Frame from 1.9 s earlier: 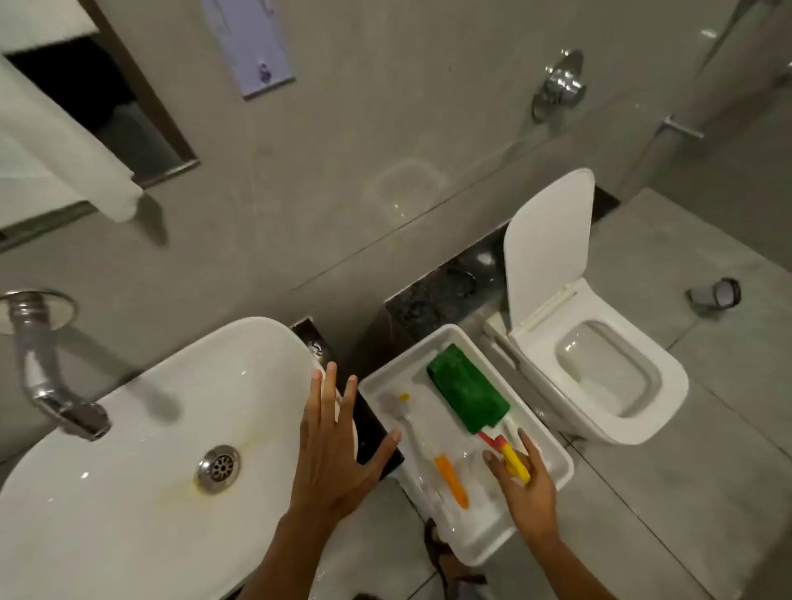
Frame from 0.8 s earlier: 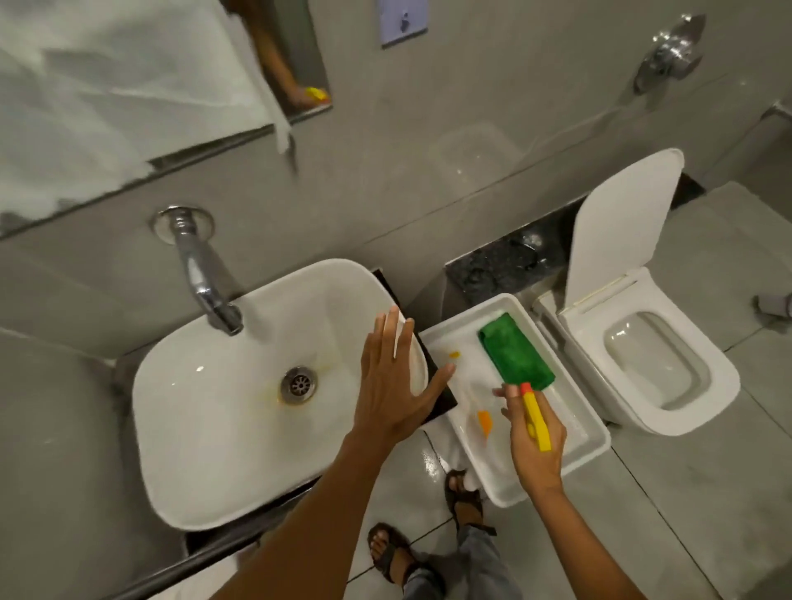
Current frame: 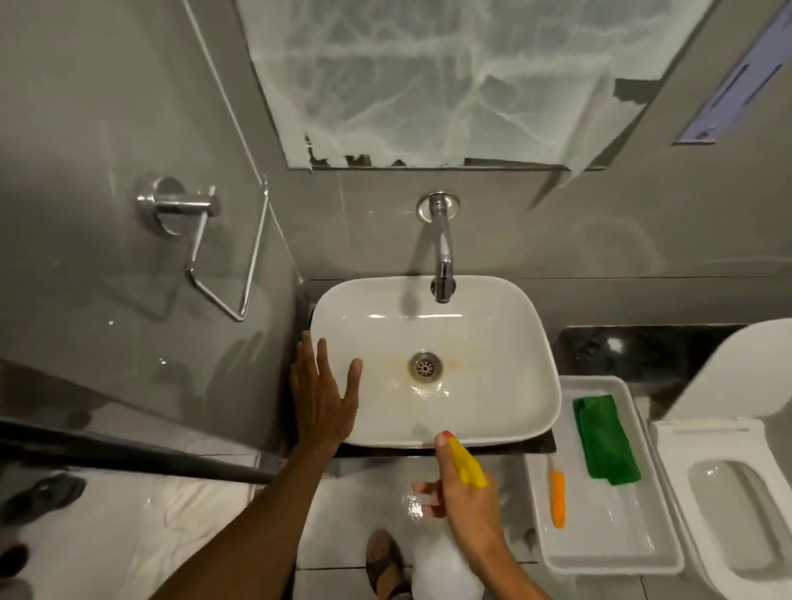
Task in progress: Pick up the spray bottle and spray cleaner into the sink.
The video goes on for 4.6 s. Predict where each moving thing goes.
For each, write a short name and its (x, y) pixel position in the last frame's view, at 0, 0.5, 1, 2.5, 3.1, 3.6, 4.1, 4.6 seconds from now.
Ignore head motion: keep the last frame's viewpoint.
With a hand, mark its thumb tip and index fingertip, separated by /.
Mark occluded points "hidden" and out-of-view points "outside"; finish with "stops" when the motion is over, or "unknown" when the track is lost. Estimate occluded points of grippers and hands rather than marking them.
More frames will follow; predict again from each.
clear spray bottle with yellow and red trigger: (452, 532) (472, 530) (505, 556) (507, 540) (436, 554) (466, 524) (555, 525) (661, 512)
left hand: (355, 362)/(322, 339) (347, 360)/(324, 345) (349, 361)/(327, 348) (348, 363)/(330, 352) (346, 362)/(328, 354) (346, 362)/(328, 352) (435, 383)/(410, 355) (587, 416)/(559, 366)
right hand: (444, 435)/(433, 439) (483, 422)/(464, 434) (515, 446)/(498, 469) (515, 424)/(499, 444) (429, 434)/(417, 465) (485, 420)/(468, 433) (571, 443)/(579, 434) (675, 455)/(685, 446)

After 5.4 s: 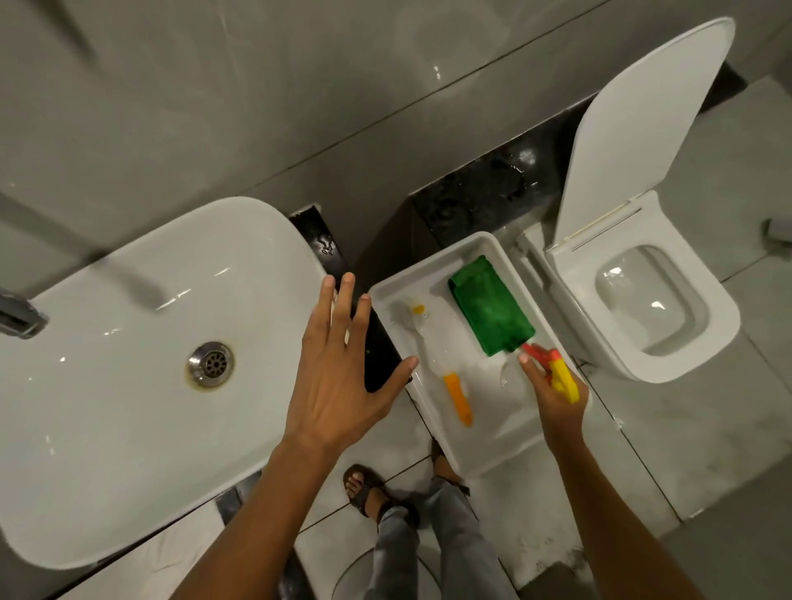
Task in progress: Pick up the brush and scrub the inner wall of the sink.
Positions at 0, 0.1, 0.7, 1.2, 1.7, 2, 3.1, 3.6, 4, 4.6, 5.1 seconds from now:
white scrub brush with orange handle: (443, 365) (443, 365) (438, 361) (442, 366) (235, 466) outside (250, 393) (103, 384) (134, 511) (212, 339) outside
left hand: (412, 353)/(362, 289) (413, 354)/(364, 290) (414, 352)/(365, 292) (411, 351)/(367, 297) (80, 425)/(75, 389) outside outside outside outside outside outside
right hand: (522, 362)/(530, 353) (527, 376)/(538, 370) (435, 378)/(451, 362) (444, 370)/(445, 359) (277, 448)/(269, 451) (108, 559)/(149, 556) (291, 395)/(318, 366) (141, 396)/(176, 375) (233, 511)/(238, 493) (253, 353)/(281, 333) (75, 563)/outside

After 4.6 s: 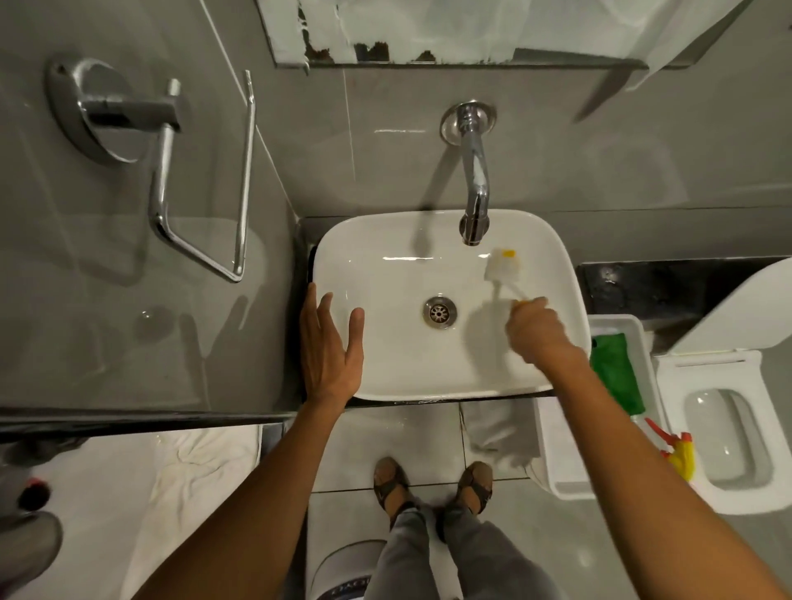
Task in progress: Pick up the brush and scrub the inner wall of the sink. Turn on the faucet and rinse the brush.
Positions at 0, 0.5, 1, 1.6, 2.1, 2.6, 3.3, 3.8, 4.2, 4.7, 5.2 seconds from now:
white scrub brush with orange handle: (517, 297) (390, 376) (458, 340) (497, 335) (492, 344) (493, 347) (488, 357) (500, 361) (506, 366) (502, 361) (498, 350)
left hand: (359, 310)/(330, 292) (357, 310)/(331, 293) (389, 295)/(365, 297) (494, 224)/(465, 245) (488, 234)/(466, 245) (496, 239)/(467, 233) (487, 233)/(474, 227) (487, 234)/(477, 226) (488, 236)/(476, 227) (492, 233)/(477, 225) (493, 232)/(463, 232)
right hand: (524, 318)/(530, 315) (401, 391)/(400, 404) (456, 346)/(459, 368) (493, 345)/(497, 362) (491, 354)/(496, 364) (490, 358)/(495, 371) (486, 369)/(489, 382) (510, 364)/(496, 394) (508, 375)/(523, 399) (504, 362)/(510, 394) (493, 355)/(486, 381)

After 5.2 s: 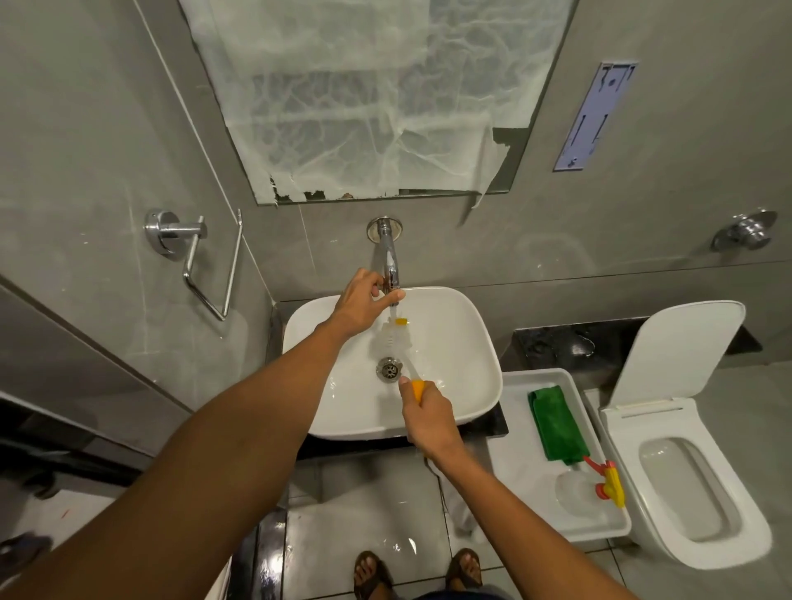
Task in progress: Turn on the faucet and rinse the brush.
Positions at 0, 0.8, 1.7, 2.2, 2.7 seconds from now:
white scrub brush with orange handle: (412, 375) (423, 383) (560, 429) (527, 431) (515, 442)
left hand: (401, 293)/(383, 295) (392, 302)/(373, 309) (512, 372)/(484, 340) (529, 382)/(505, 350) (529, 383)/(505, 356)
right hand: (406, 377)/(407, 401) (419, 388)/(418, 403) (555, 434)/(550, 447) (527, 436)/(527, 445) (517, 453)/(522, 454)

